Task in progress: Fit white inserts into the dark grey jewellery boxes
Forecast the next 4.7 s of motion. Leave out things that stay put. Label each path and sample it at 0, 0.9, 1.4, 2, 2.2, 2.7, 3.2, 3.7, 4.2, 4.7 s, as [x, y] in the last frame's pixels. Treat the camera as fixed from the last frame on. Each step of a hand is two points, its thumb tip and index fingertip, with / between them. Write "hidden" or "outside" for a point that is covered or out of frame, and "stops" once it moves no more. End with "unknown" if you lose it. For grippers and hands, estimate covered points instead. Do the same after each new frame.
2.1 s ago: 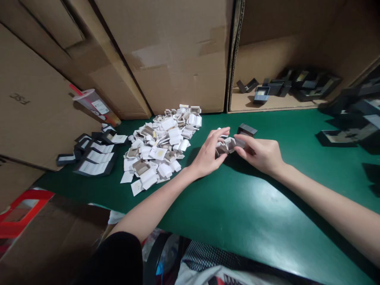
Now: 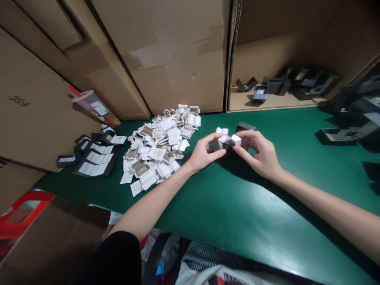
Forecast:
dark grey jewellery box: [245, 129] [245, 129] [245, 129] [245, 129] [245, 129] [245, 129] [237, 135] [236, 137] [235, 139] [234, 140]
white folded base insert: [229, 141] [230, 144] [230, 142] [231, 143] [230, 143] [230, 142] [241, 138] [247, 143] [241, 146] [240, 150]
left hand: [229, 152]/[229, 139] [234, 156]/[236, 135] [232, 152]/[235, 130] [231, 153]/[233, 132] [230, 152]/[234, 135] [230, 151]/[229, 131] [230, 162]/[239, 151] [230, 161]/[241, 159] [229, 160]/[238, 159] [228, 159]/[234, 161]
right hand: [236, 148]/[236, 137] [232, 153]/[233, 150] [234, 151]/[232, 146] [234, 151]/[233, 146] [233, 151]/[231, 148] [234, 152]/[232, 146] [248, 145]/[241, 141] [252, 147]/[249, 140] [245, 148]/[243, 150] [242, 154]/[238, 150]

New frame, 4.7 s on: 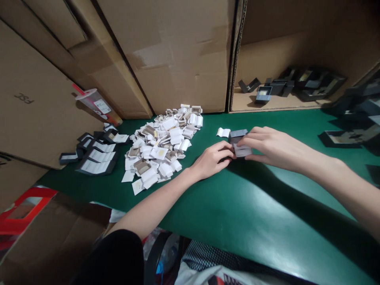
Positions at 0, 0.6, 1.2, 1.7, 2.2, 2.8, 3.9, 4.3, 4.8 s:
dark grey jewellery box: [237, 140] [238, 141] [240, 142] [241, 143] [228, 143] [224, 148] stops
white folded base insert: [242, 150] [242, 150] [248, 152] [252, 149] [255, 159] [236, 175] [241, 173] stops
left hand: [230, 159]/[236, 161] [231, 159]/[236, 160] [230, 159]/[233, 159] [229, 159]/[231, 158] [225, 147]/[221, 133] [224, 154]/[227, 142] [224, 155]/[227, 145] stops
right hand: [245, 154]/[240, 150] [245, 155]/[236, 149] [252, 156]/[243, 149] [255, 154]/[246, 146] [260, 168]/[245, 152] [243, 187]/[227, 173] [245, 182]/[225, 152] [245, 181]/[225, 151] [246, 183]/[225, 155]

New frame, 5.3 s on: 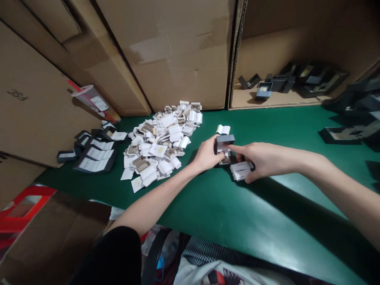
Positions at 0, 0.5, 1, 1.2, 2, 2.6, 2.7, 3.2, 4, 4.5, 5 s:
dark grey jewellery box: [224, 148] [223, 147] [224, 145] [225, 144] [228, 144] [238, 145] [238, 144] [241, 139] [237, 141] stops
white folded base insert: [240, 170] [236, 162] [232, 155] [233, 154] [228, 155] [234, 156] [233, 156] [232, 149] [229, 150] [228, 151] [230, 146]
left hand: [222, 153]/[226, 145] [223, 153]/[226, 143] [224, 154]/[227, 142] [225, 157]/[230, 139] [223, 152]/[229, 140] [235, 159]/[233, 153] [232, 159]/[235, 154] [231, 154]/[234, 149] [228, 151]/[230, 150] [228, 151]/[228, 150] [230, 151]/[228, 152]

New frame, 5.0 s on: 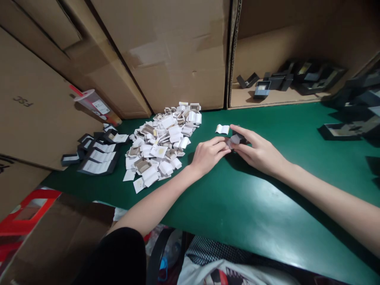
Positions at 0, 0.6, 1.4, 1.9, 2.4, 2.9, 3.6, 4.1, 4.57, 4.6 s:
dark grey jewellery box: [236, 141] [237, 138] [234, 136] [233, 135] [237, 140] [243, 149] [246, 152] stops
white folded base insert: [229, 146] [229, 145] [234, 147] [234, 144] [234, 151] [239, 158] [244, 160] stops
small white creased insert: [223, 129] [223, 129] [223, 129] [223, 129] [223, 129] [223, 129] [223, 129] [238, 137] [242, 137] [242, 137]
left hand: [229, 150]/[227, 151] [227, 154]/[231, 151] [229, 161]/[237, 149] [235, 168]/[241, 151] [224, 157]/[234, 155] [238, 148]/[239, 136] [208, 134]/[210, 124] [223, 150]/[232, 143] [181, 143]/[185, 138] [182, 143]/[186, 138]
right hand: [238, 149]/[231, 149] [243, 150]/[231, 150] [250, 147]/[238, 142] [247, 145]/[242, 132] [247, 148]/[243, 128] [255, 137]/[249, 135] [255, 141]/[250, 145] [257, 141]/[251, 148] stops

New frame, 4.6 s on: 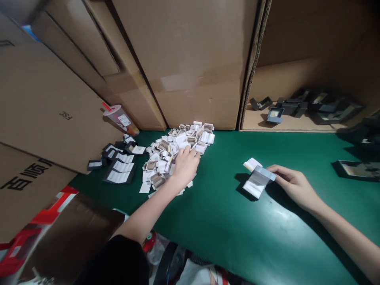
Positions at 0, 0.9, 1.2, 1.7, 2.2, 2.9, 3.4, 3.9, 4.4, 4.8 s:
dark grey jewellery box: [259, 180] [266, 186] [268, 181] [259, 184] [259, 188] [259, 186] [257, 188] [256, 191] [260, 191] [216, 180]
white folded base insert: [254, 188] [268, 196] [268, 191] [259, 190] [258, 193] [257, 192] [257, 194] [257, 199] [261, 203] [219, 189]
flat white lid insert: hidden hidden [248, 165] [243, 164] [251, 178] [252, 178] [252, 179] [251, 181] hidden hidden
white folded base insert: hidden [197, 181] [212, 178] stops
left hand: [196, 162]/[200, 157] [213, 170]/[219, 167] [235, 174]/[247, 169] [240, 164]/[240, 161] [251, 176]/[248, 174] [252, 177]/[247, 173] [253, 178]/[252, 171] [254, 181]/[257, 173] [253, 183]/[257, 179] [207, 173]/[208, 168]
right hand: [268, 173]/[263, 176] [265, 181]/[260, 178] [268, 177]/[264, 167] [262, 181]/[260, 169] [259, 185]/[258, 170] [259, 185]/[255, 167] [258, 186]/[253, 169] [256, 187]/[254, 174] [259, 186]/[259, 176] [261, 186]/[256, 174]

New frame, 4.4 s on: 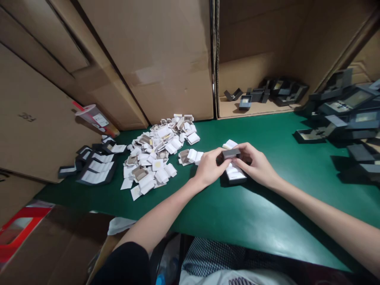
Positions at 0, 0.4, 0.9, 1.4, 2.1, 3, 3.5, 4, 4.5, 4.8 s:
dark grey jewellery box: [234, 163] [191, 156] [95, 158] [84, 181] stops
white folded base insert: [236, 173] [195, 164] [129, 174] [81, 181] stops
small white creased insert: [230, 145] [230, 145] [230, 145] [229, 148] [227, 152] [228, 153] [228, 153] [225, 157] [220, 152] [225, 153]
white folded base insert: [190, 157] [190, 157] [190, 157] [190, 157] [214, 149] [213, 153] [206, 147] stops
dark grey jewellery box: [245, 102] [245, 102] [245, 102] [245, 102] [245, 102] [243, 121] [245, 142] [240, 146] [237, 148] [229, 153]
left hand: [229, 160]/[232, 155] [184, 154]/[184, 149] [102, 158]/[99, 157] [132, 154]/[125, 144] [218, 157]/[223, 148] [224, 161]/[224, 148] [202, 140]/[209, 139] [227, 166]/[227, 158] [217, 152]/[219, 153] [219, 151]/[220, 151]
right hand: [233, 160]/[233, 152] [235, 160]/[231, 152] [233, 161]/[229, 153] [237, 156]/[233, 154] [237, 153]/[230, 153] [242, 132]/[239, 128] [246, 157]/[240, 156] [242, 161]/[235, 160] [241, 163]/[233, 162] [239, 169]/[230, 168]

